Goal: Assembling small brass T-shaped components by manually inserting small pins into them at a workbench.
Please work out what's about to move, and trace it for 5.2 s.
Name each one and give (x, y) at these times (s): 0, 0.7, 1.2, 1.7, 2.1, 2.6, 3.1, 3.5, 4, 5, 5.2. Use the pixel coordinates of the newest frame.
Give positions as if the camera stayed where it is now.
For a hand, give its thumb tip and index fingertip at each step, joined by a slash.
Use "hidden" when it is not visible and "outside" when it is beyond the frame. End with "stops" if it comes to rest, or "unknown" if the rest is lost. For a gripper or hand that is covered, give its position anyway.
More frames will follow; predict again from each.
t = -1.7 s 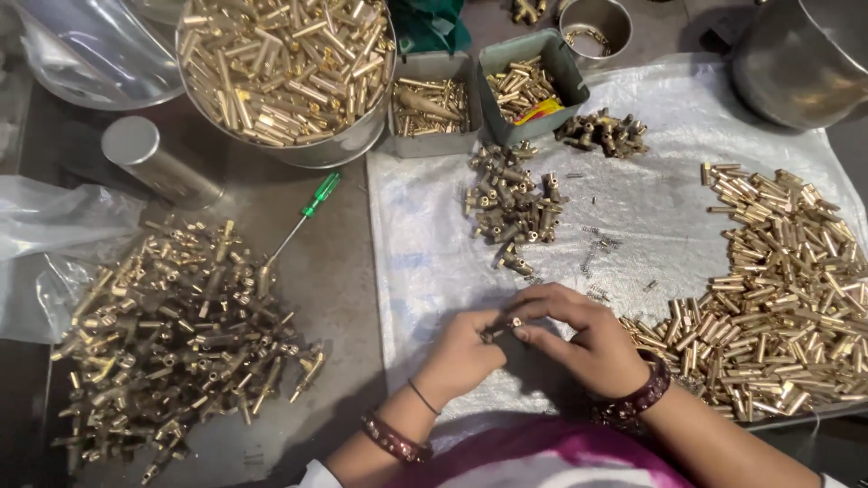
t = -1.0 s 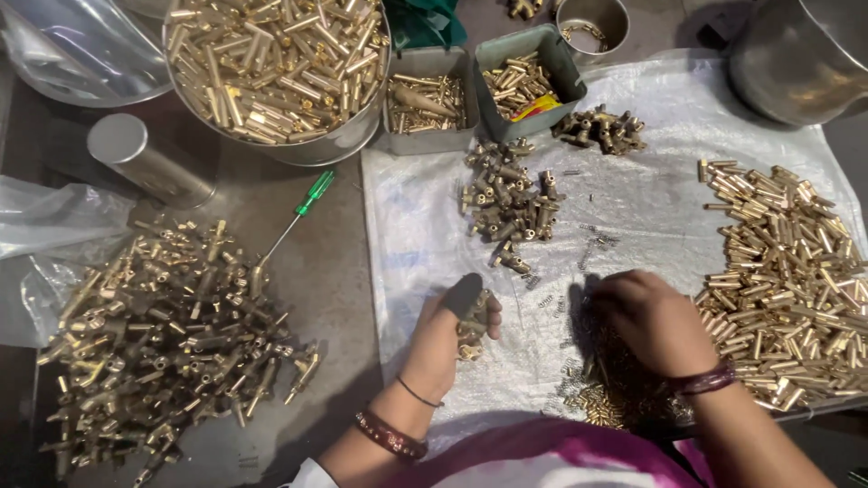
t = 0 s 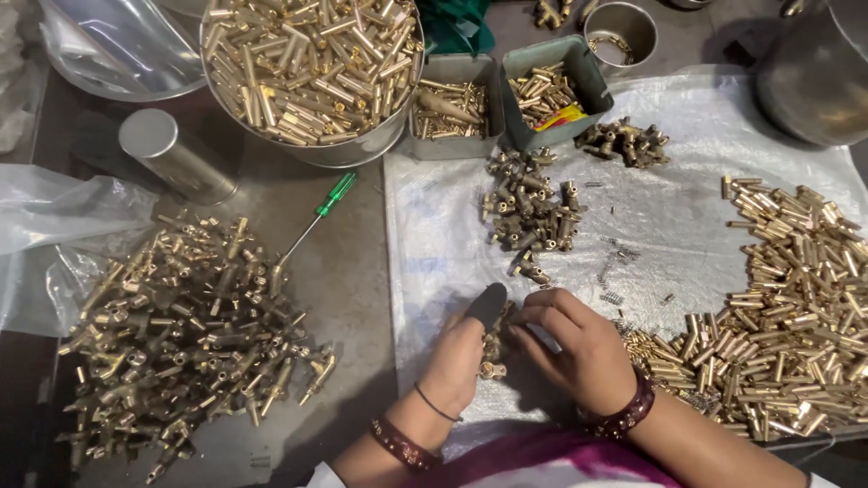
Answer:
brass T-shaped fitting: (495, 346) (503, 350) (380, 309) hidden hidden hidden hidden hidden hidden hidden hidden
brass T-shaped fitting: (529, 267) (529, 267) (529, 267) (551, 271) (513, 336) (539, 350) (525, 347) (530, 346) (529, 339) (530, 406) (582, 412)
left hand: (488, 303)/(507, 297) (503, 302)/(524, 308) (373, 302)/(381, 274) (429, 308)/(410, 260) (529, 343)/(531, 321) (531, 374)/(546, 342) (532, 369)/(554, 353) (523, 375)/(557, 353) (522, 364)/(541, 346) (540, 384)/(543, 408) (578, 393)/(571, 408)
right hand: (517, 336)/(519, 317) (530, 339)/(538, 325) (576, 303)/(579, 288) (565, 282)/(558, 258) (578, 326)/(567, 309) (559, 353)/(556, 339) (744, 277)/(747, 255) (743, 253)/(746, 239) (559, 340)/(543, 334) (665, 409)/(652, 394) (618, 397)/(595, 397)

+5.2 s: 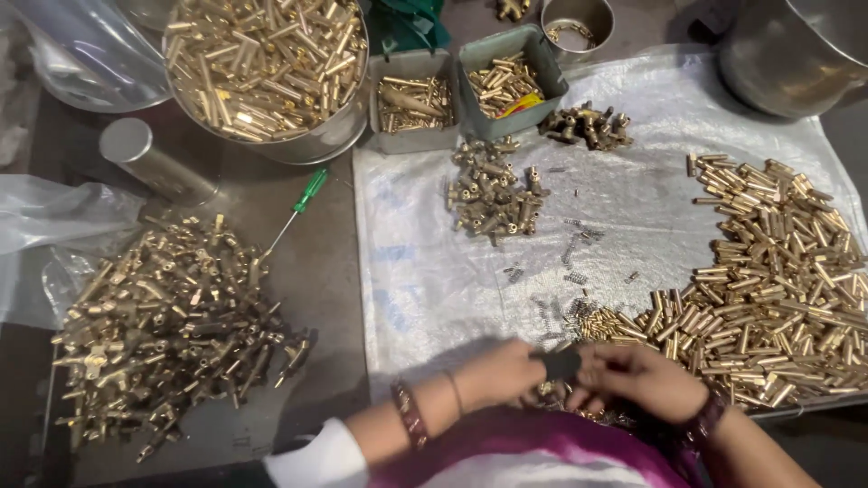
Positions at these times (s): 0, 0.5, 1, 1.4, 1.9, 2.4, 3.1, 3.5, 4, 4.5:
brass T-shaped fitting: (549, 389) (470, 329) (488, 335) (484, 329) (474, 326) (475, 323) (486, 334) (502, 314) (487, 315) (492, 315)
left hand: (544, 370)/(541, 386) (471, 304)/(484, 326) (490, 292)/(502, 339) (480, 294)/(496, 331) (470, 288)/(488, 326) (472, 298)/(486, 309) (487, 310)/(504, 325) (502, 330)/(512, 311) (496, 331)/(514, 312) (503, 333)/(518, 321)
right hand: (587, 374)/(567, 376) (680, 312)/(661, 296) (576, 275)/(574, 262) (568, 324)/(573, 309) (534, 319)/(528, 310) (488, 327)/(485, 311) (527, 214)/(536, 196) (558, 179)/(551, 159) (508, 303)/(500, 295) (538, 267)/(541, 253)

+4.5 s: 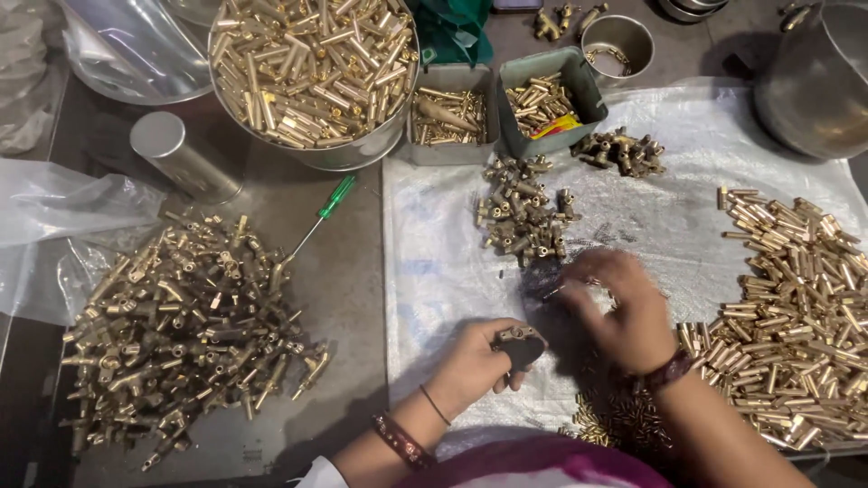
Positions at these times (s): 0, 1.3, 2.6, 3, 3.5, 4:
brass T-shaped fitting: (515, 335) (523, 340) (506, 357) (496, 341) (496, 346) (493, 339)
left hand: (526, 354)/(542, 342) (517, 367)/(533, 357) (518, 330)/(526, 357) (490, 297)/(510, 338) (491, 315)/(509, 327) (485, 299)/(504, 320)
right hand: (568, 289)/(571, 275) (544, 327)/(534, 315) (597, 285)/(591, 274) (536, 325)/(529, 309) (512, 337)/(511, 320) (528, 336)/(528, 320)

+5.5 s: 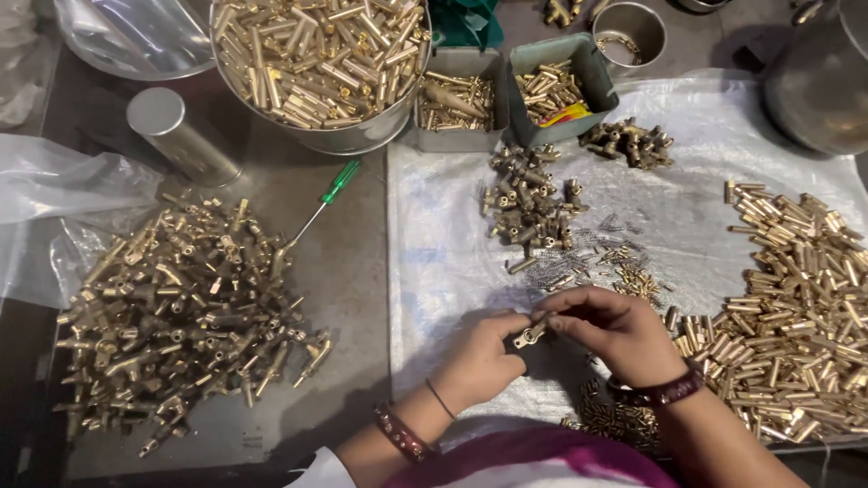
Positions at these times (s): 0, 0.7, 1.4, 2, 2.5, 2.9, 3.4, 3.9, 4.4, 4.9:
brass T-shaped fitting: (532, 332) (534, 332) (529, 352) (490, 331) (488, 333) (512, 362) (544, 372) (483, 298) (482, 296) (532, 337)
left hand: (518, 359)/(539, 331) (520, 363)/(544, 333) (536, 331)/(545, 346) (486, 279)/(511, 326) (483, 285)/(501, 319) (510, 309)/(532, 344) (554, 363)/(564, 376) (491, 304)/(506, 299) (489, 317)/(508, 291) (528, 364)/(550, 342)
right hand: (557, 325)/(547, 309) (561, 324)/(550, 306) (571, 327)/(571, 284) (603, 291)/(598, 276) (600, 291)/(603, 280) (532, 346)/(528, 323) (577, 321)/(573, 307) (501, 423)/(487, 406) (589, 429)/(568, 407) (574, 336)/(568, 317)

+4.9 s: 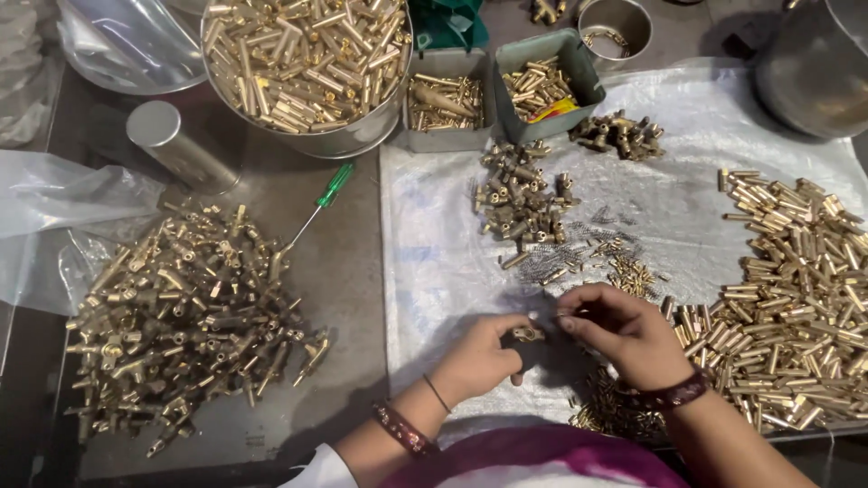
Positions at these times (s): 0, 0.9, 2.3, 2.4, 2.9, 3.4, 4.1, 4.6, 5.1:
brass T-shaped fitting: (526, 332) (523, 338) (523, 333) (503, 312) (519, 319) (487, 330) (482, 319) (487, 333) (493, 325)
small brass tube: (515, 260) hidden (499, 259) (526, 285) (522, 308) hidden hidden hidden hidden
left hand: (522, 359)/(544, 336) (522, 358)/(546, 349) (523, 359)/(538, 343) (511, 340)/(523, 324) (525, 345)/(534, 330) (498, 301)/(510, 314) (471, 279)/(491, 299) (485, 304)/(506, 302) (496, 305)/(512, 303)
right hand: (566, 329)/(560, 310) (518, 273)/(520, 259) (510, 270)/(508, 253) (535, 292)/(533, 276) (539, 312)/(529, 294) (619, 273)/(615, 256) (499, 310)/(495, 294) (502, 322)/(510, 309) (555, 231)/(563, 217)

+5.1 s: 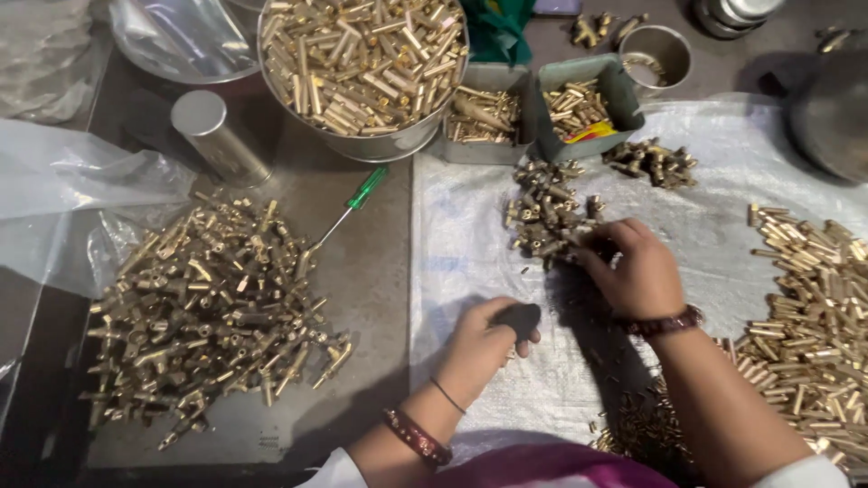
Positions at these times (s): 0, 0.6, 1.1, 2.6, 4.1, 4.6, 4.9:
brass T-shaped fitting: (515, 342) (476, 289) (531, 338) (529, 370) (509, 355) stops
left hand: (520, 321)/(535, 321) (490, 298)/(492, 272) (545, 354)/(553, 323) (548, 352)/(561, 359) (513, 322)/(528, 333) (519, 322)/(539, 335) (535, 327)/(542, 331)
right hand: (583, 254)/(592, 241) (579, 333)/(584, 311) (558, 340)/(556, 325) (566, 357)/(557, 335) (539, 343)/(538, 331) (546, 350)/(545, 338) (593, 267)/(596, 254)

